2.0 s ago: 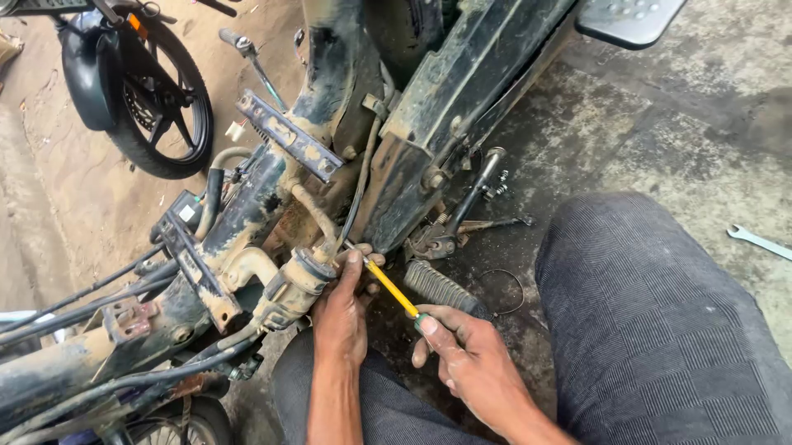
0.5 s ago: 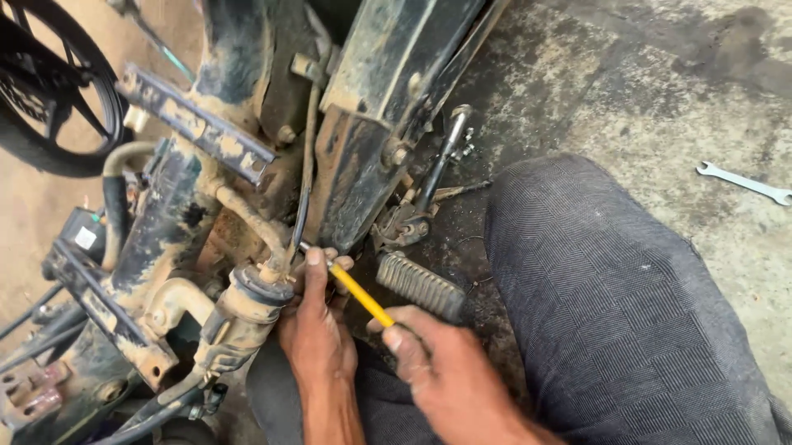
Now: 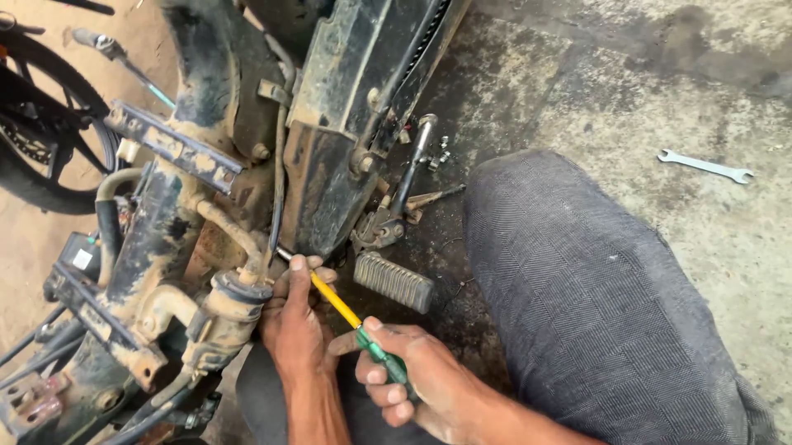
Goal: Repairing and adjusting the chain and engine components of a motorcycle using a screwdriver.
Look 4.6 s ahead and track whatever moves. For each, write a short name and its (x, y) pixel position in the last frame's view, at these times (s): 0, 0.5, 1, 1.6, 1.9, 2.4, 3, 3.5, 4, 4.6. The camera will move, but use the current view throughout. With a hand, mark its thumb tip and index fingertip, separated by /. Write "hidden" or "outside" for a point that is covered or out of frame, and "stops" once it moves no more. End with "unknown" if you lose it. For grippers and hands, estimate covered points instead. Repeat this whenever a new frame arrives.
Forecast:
screwdriver with green handle and yellow shaft: (349, 318) (343, 316) (350, 299) (347, 313) (347, 315) (339, 303) (331, 305) (322, 297) (337, 292) (321, 301)
left hand: (296, 264)/(310, 263) (295, 263)/(310, 264) (298, 255)/(316, 259) (296, 270)/(306, 260) (292, 283)/(305, 270) (301, 280)/(316, 267) (302, 274)/(308, 276) (289, 272)/(300, 270) (291, 274)/(304, 263) (282, 266)/(305, 249)
right hand: (371, 321)/(339, 348) (367, 321)/(339, 343) (364, 307)/(356, 329) (376, 321)/(343, 344) (370, 342)/(374, 345) (365, 356)/(360, 321) (353, 338)/(351, 298) (369, 348)/(318, 310) (374, 314)/(358, 306) (337, 346)/(311, 307)

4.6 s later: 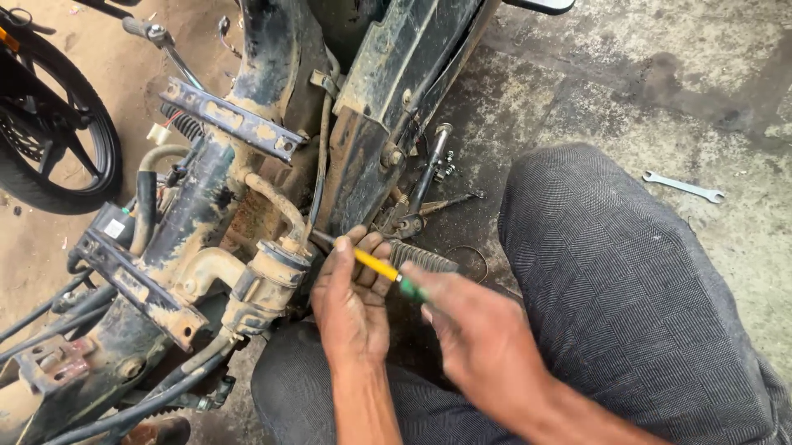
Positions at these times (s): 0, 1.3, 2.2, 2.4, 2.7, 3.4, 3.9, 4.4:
screwdriver with green handle and yellow shaft: (390, 273) (399, 271) (399, 262) (400, 268) (404, 253) (399, 261) (397, 275) (392, 286)
left hand: (340, 245)/(358, 232) (358, 246)/(374, 238) (359, 249)/(371, 243) (366, 248)/(372, 247) (357, 243)/(380, 228) (368, 245)/(374, 247) (369, 250)/(378, 250) (366, 248)/(370, 249)
right hand: (422, 308)/(408, 264) (434, 293)/(419, 251) (456, 293)/(414, 260) (436, 292)/(429, 252) (466, 289)/(436, 248) (428, 299)/(418, 259) (435, 288)/(417, 274) (412, 323)/(407, 277)

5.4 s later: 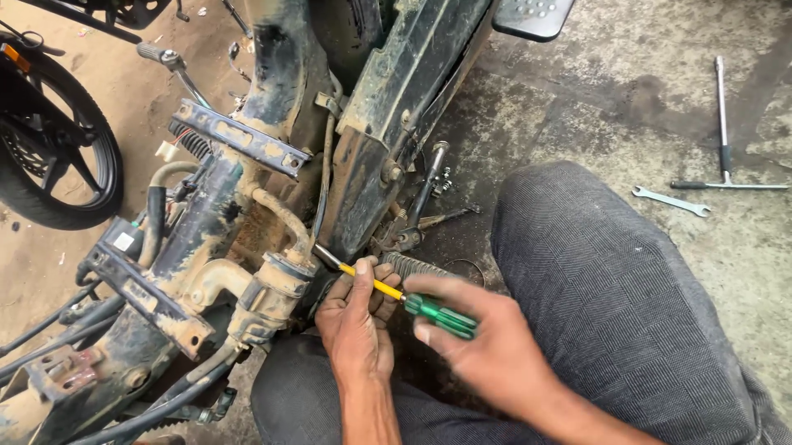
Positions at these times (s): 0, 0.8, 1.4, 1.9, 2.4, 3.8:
screwdriver with green handle and yellow shaft: (395, 293) (397, 295) (404, 290) (397, 296) (402, 290) (460, 294)
left hand: (361, 265)/(371, 262) (360, 272)/(373, 263) (359, 265)/(378, 253) (356, 266)/(372, 258) (353, 264)/(373, 257) (328, 246)/(335, 258)
right hand: (418, 330)/(408, 285) (443, 313)/(420, 322) (441, 322)/(442, 289) (425, 353)/(428, 290) (439, 327)/(431, 288) (492, 322)/(492, 293)

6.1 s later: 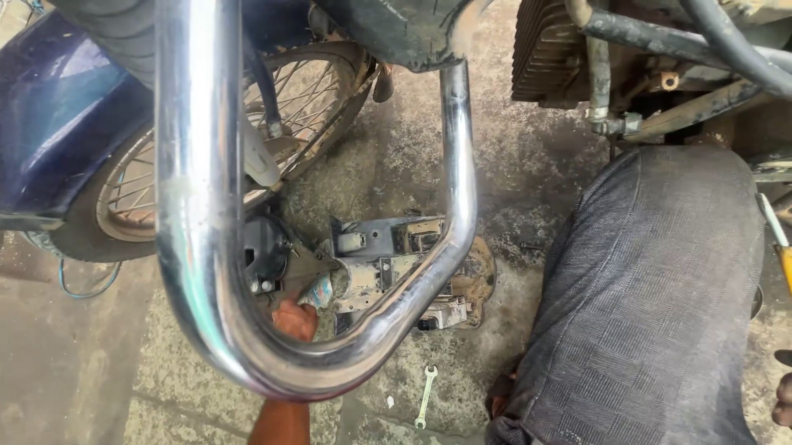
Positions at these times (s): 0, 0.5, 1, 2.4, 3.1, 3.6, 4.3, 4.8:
screwdriver with green handle and yellow shaft: hidden (753, 346) outside (776, 328) (781, 337) (778, 340) outside outside

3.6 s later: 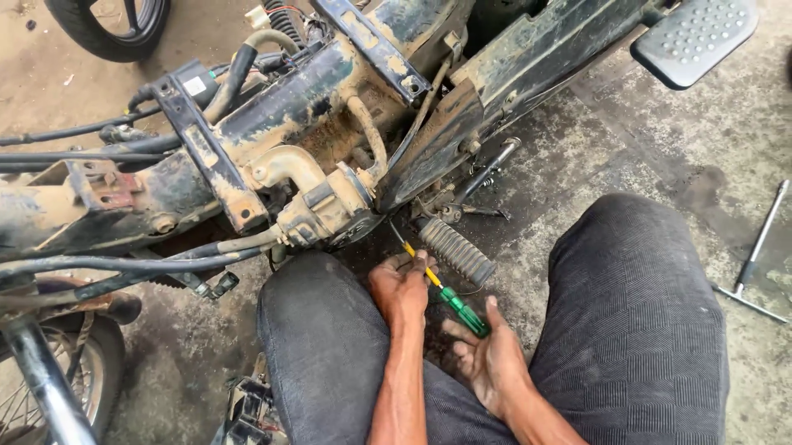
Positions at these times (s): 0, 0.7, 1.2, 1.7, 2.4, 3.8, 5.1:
left hand: (424, 253)/(422, 254) (425, 247)/(419, 247) (418, 247)/(410, 240) (418, 247)/(413, 239) (419, 248)/(425, 252) (415, 246)/(423, 245) (422, 244)/(426, 245)
right hand: (494, 303)/(464, 313) (463, 306)/(459, 296) (466, 299)/(439, 316) (466, 296)/(435, 313) (455, 305)/(453, 288) (448, 300)/(446, 288) (447, 299)/(454, 282)

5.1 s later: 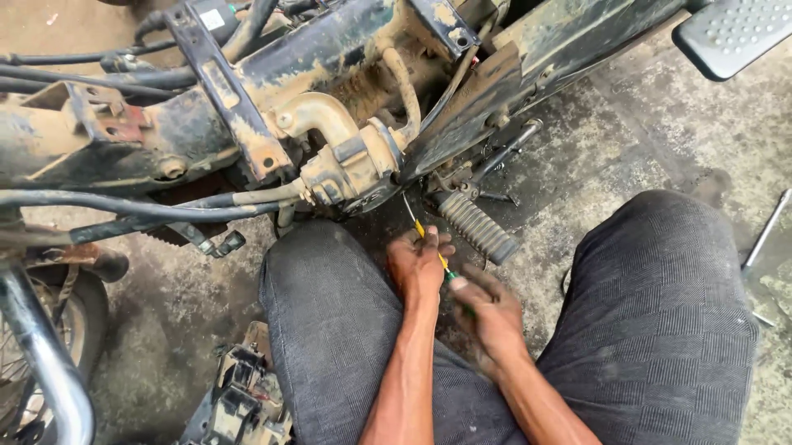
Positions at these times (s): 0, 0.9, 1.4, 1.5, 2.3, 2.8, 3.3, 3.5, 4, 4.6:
right hand: (459, 285)/(465, 269) (462, 281)/(466, 266) (475, 283)/(473, 270) (491, 281)/(474, 279) (466, 283)/(449, 290) (456, 286)/(443, 286) (472, 284)/(461, 280) (466, 288)/(464, 276) (475, 285)/(452, 294) (462, 287)/(454, 283)

